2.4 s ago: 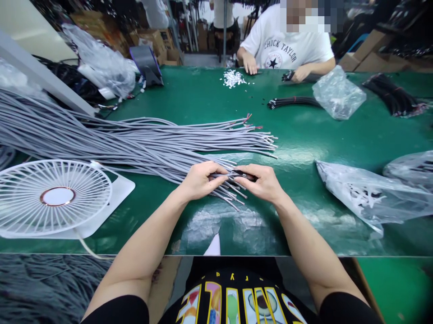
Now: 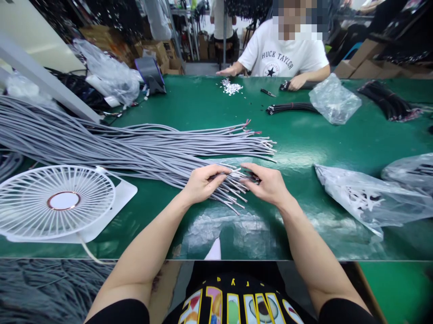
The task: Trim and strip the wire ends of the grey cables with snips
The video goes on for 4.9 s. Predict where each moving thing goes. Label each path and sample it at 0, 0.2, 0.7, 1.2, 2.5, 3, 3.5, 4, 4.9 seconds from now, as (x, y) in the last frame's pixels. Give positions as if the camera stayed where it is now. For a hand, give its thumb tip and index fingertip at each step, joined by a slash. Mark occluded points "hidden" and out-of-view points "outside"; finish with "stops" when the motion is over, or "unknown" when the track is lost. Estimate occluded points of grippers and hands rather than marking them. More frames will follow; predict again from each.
black snips: (253, 177) (263, 161) (258, 166) (252, 172) (236, 177) (249, 174) (242, 171) (242, 174) (246, 170)
left hand: (225, 177)/(231, 174) (226, 176)/(231, 173) (226, 179)/(232, 177) (225, 174)/(226, 163) (224, 175)/(225, 163) (225, 185)/(230, 166) (223, 177)/(224, 163) (224, 175)/(223, 162) (223, 170)/(224, 166)
right hand: (239, 181)/(238, 167) (253, 157)/(245, 154) (240, 123)/(237, 128) (240, 169)/(234, 164) (229, 174)/(226, 179) (234, 179)/(232, 177) (226, 175)/(229, 179) (222, 173)/(219, 175) (241, 170)/(237, 172)

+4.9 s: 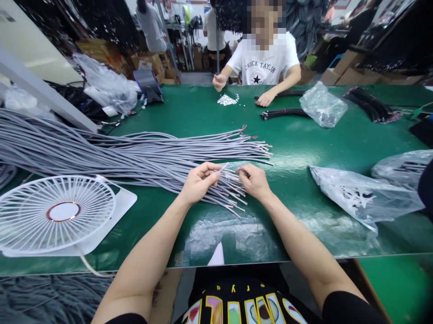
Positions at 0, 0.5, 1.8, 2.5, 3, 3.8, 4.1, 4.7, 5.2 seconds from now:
black snips: (245, 174) (239, 182) (243, 181) (245, 183) (246, 183) (247, 184) (251, 184) (249, 187) (249, 187)
grey cable: (204, 177) (206, 182) stops
left hand: (223, 174)/(224, 170) (227, 179)/(227, 167) (229, 176)/(225, 182) (228, 179)/(225, 182) stops
right hand: (240, 174)/(236, 176) (227, 180)/(223, 183) (238, 182)/(236, 190) (239, 183)/(236, 191) (240, 184)/(236, 191) (240, 184)/(237, 192) (241, 178)/(240, 185) (240, 183)/(239, 192) (240, 184)/(239, 192)

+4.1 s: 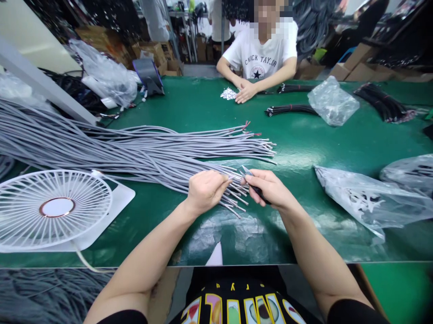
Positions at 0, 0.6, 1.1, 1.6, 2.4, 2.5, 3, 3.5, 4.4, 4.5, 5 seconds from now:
black snips: (254, 184) (251, 188) (251, 188) (250, 189) (248, 182) (248, 182) (250, 173) (251, 173) (244, 183) (245, 177) (259, 172)
left hand: (230, 181)/(225, 183) (229, 181)/(225, 183) (228, 180)/(225, 182) (228, 179)/(224, 181) (237, 194)/(231, 195) (237, 195)/(232, 196) (227, 176)/(225, 177) (228, 180)/(230, 177) (228, 187)/(228, 192) (228, 187)/(230, 190) (228, 179)/(231, 180)
right hand: (243, 178)/(241, 185) (242, 184)/(240, 192) (242, 184)/(240, 193) (239, 180)/(237, 188) (240, 190)/(242, 196) (239, 191)/(243, 196) (230, 184)/(231, 186) (231, 178)/(236, 183) (239, 187)/(239, 192) (235, 186)/(238, 191) (241, 177)/(238, 176)

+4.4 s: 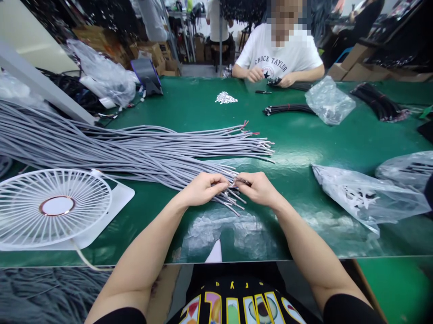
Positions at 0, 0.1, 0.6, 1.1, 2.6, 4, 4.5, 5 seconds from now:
black snips: (242, 181) (243, 175) (257, 170) (240, 183) (245, 175) (231, 181) (232, 184) (244, 179)
left hand: (227, 185)/(227, 190) (227, 185)/(229, 188) (227, 177)/(229, 178) (229, 187)/(227, 193) (233, 187)/(231, 189) (229, 174)/(224, 177) (230, 178)/(227, 182) (229, 176)/(225, 181)
right hand: (238, 185)/(237, 190) (234, 184)/(237, 189) (239, 175)/(236, 174) (235, 185)/(233, 190) (230, 180)/(234, 183) (233, 186)/(232, 176) (234, 188)/(231, 186) (232, 182)/(236, 177)

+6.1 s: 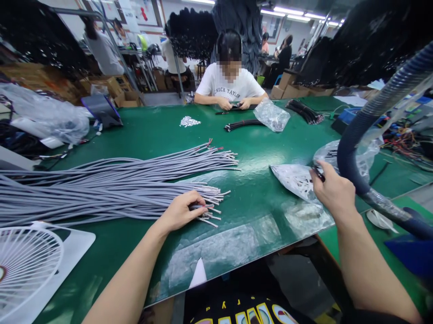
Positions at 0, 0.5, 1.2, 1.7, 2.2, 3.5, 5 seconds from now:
black snips: (319, 173) (206, 189) (216, 182) (215, 183) (213, 187) hidden hidden
grey cable: (186, 207) (179, 201) (182, 200) (179, 198) (179, 201) (171, 199) (169, 201)
left hand: (207, 208)/(205, 207) (197, 196)/(195, 200) (201, 196)/(198, 193) (196, 191)/(195, 193) (198, 198)/(194, 204) (192, 198)/(196, 193) (190, 198)/(192, 197)
right hand: (306, 173)/(313, 162) (195, 192)/(194, 189) (199, 189)/(200, 190) (199, 189)/(200, 190) (197, 192)/(199, 195) (203, 184)/(197, 184) (189, 205)/(186, 196)

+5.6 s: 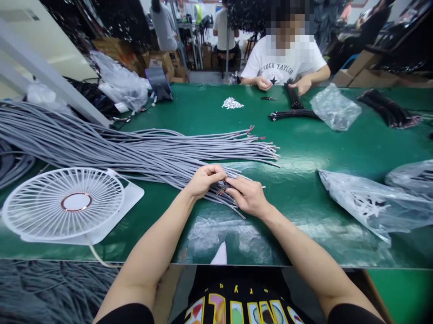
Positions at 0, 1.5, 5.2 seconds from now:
black snips: (226, 184) (382, 228) hidden
left hand: (228, 175)/(223, 179) (227, 173)/(229, 172) unknown
right hand: (227, 190)/(222, 180) (358, 214)/(356, 211) unknown

